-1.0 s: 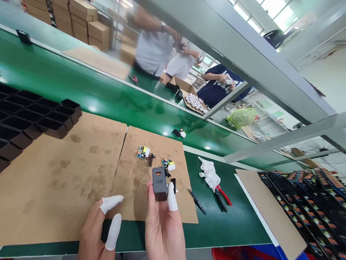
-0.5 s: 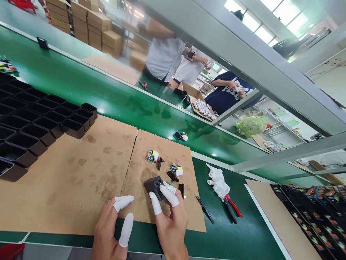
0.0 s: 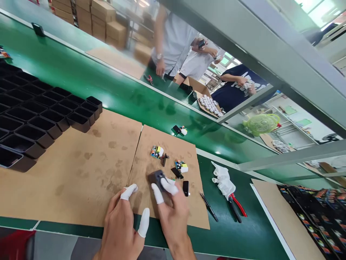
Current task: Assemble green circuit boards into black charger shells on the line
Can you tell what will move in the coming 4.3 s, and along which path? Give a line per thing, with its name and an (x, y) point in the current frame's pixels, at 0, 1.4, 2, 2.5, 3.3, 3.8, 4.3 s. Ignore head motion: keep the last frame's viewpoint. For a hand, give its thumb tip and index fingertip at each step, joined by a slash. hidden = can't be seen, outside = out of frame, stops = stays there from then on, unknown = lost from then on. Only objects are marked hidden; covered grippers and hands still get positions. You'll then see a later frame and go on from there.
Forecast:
assembled black USB charger: (157, 181) (172, 175) (166, 173) (162, 149) (188, 137) (179, 130) (166, 116)
left hand: (140, 208)/(137, 189) (136, 210)/(134, 188) (138, 208)/(134, 186) (159, 165)/(152, 141) (179, 143)/(191, 124) (179, 140)/(178, 124) (169, 120)/(167, 114)
right hand: (159, 188)/(159, 182) (179, 179)/(174, 172) (176, 177)/(170, 168) (170, 145)/(159, 146) (189, 130)/(178, 130) (186, 128)/(181, 129) (167, 109)/(168, 109)

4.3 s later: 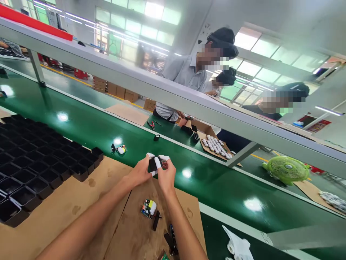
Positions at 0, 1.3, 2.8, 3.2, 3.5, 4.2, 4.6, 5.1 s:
assembled black USB charger: (155, 164) (140, 155) (110, 167) stops
black charger shell: hidden hidden (134, 240) (138, 254) outside outside outside outside
green circuit board with wired plug cap: (149, 208) (149, 208) (171, 242) outside outside outside outside outside
left hand: (158, 167)/(157, 161) (150, 155)/(147, 156) (135, 256)/(136, 240) outside/(142, 237) outside/(143, 243) outside/(143, 244) stops
right hand: (155, 157)/(157, 157) (152, 192)/(159, 194) outside/(173, 229) outside/(157, 244) outside/(152, 248) outside/(147, 257) outside/(146, 257) outside/(152, 250)

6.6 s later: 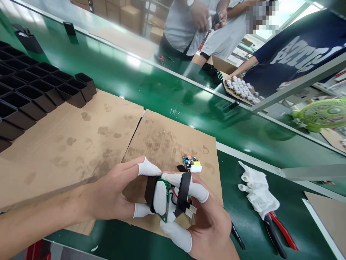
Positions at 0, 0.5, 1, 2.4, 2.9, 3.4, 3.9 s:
black charger shell: (152, 194) (153, 194) (153, 195) (152, 194) (152, 194) (154, 192) (158, 190)
green circuit board with wired plug cap: (162, 198) (163, 197) (171, 203) (164, 200) (162, 198) (165, 197) hidden
left hand: (151, 205)/(162, 178) (158, 211)/(164, 180) (151, 203)/(163, 178) (151, 202)/(161, 181) (149, 203)/(161, 179) (153, 205)/(163, 179) (155, 200)/(162, 177)
right hand: (160, 214)/(166, 187) (161, 214)/(172, 186) (166, 224)/(183, 182) (160, 218)/(168, 190) (156, 217)/(164, 194) (163, 211)/(172, 185) unknown

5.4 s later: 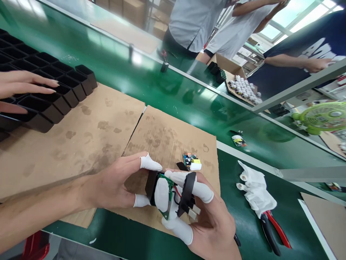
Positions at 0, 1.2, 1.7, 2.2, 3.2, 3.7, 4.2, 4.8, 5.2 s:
black charger shell: (152, 188) (152, 187) (151, 187) (151, 186) (152, 186) (155, 186) (328, 215) (293, 205) (281, 200)
green circuit board with wired plug cap: (164, 195) (161, 191) (161, 190) (161, 189) (160, 189) (174, 194) hidden hidden hidden
right hand: (161, 211)/(171, 186) (160, 205)/(162, 190) (161, 206)/(165, 186) (162, 205)/(167, 180) (157, 204)/(161, 180) (170, 215)/(187, 178) unknown

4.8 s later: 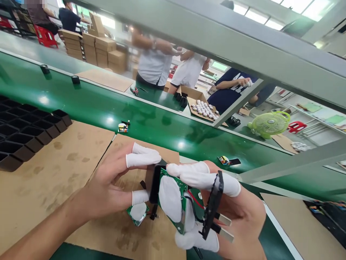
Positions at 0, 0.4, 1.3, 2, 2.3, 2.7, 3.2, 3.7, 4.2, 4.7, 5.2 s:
black charger shell: (155, 182) (148, 180) (146, 182) (146, 177) (149, 175) (153, 188) (123, 258) (102, 244) (96, 231) (93, 229) (98, 235)
green circuit board with wired plug cap: (172, 199) (162, 191) (155, 188) (152, 177) (152, 177) (158, 187) outside (104, 243) (100, 227) hidden hidden
left hand: (154, 191)/(163, 163) (152, 190)/(159, 160) (147, 189)/(156, 162) (151, 188)/(159, 161) (155, 191)/(156, 162) (155, 202)/(160, 169) outside/(124, 236) (101, 259)/(102, 219) (92, 243)/(94, 212) outside/(72, 224) outside/(81, 227)
right hand: (168, 253)/(186, 180) (159, 235)/(175, 172) (150, 218)/(163, 166) (146, 196)/(148, 164) (149, 184)/(147, 165) (153, 194)/(159, 171) outside/(112, 243) outside/(121, 253) outside (102, 233)/(93, 223) (99, 246)/(90, 237)

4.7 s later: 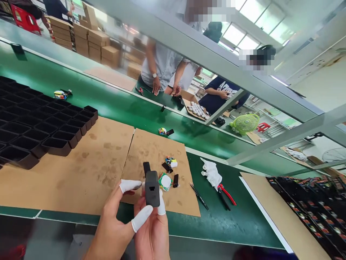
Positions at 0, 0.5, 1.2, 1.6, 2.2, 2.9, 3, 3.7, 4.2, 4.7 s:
black charger shell: (152, 189) (158, 192) (150, 193) (147, 193) (146, 197) (145, 194) (146, 195) (146, 199) stops
left hand: (144, 204)/(138, 187) (154, 206)/(145, 188) (138, 205)/(144, 185) (140, 204)/(144, 185) (144, 203)/(144, 188) (138, 204)/(141, 191) (137, 204)/(141, 191) (143, 199)/(144, 191) (144, 201)/(142, 189) (141, 203)/(144, 193)
right hand: (158, 191)/(148, 187) (158, 199)/(149, 195) (156, 205)/(155, 196) (154, 205)/(154, 195) (159, 193)/(157, 185) (149, 201)/(146, 189) (149, 200)/(147, 188) (162, 194)/(155, 182) (155, 203)/(153, 199) (153, 205)/(148, 194)

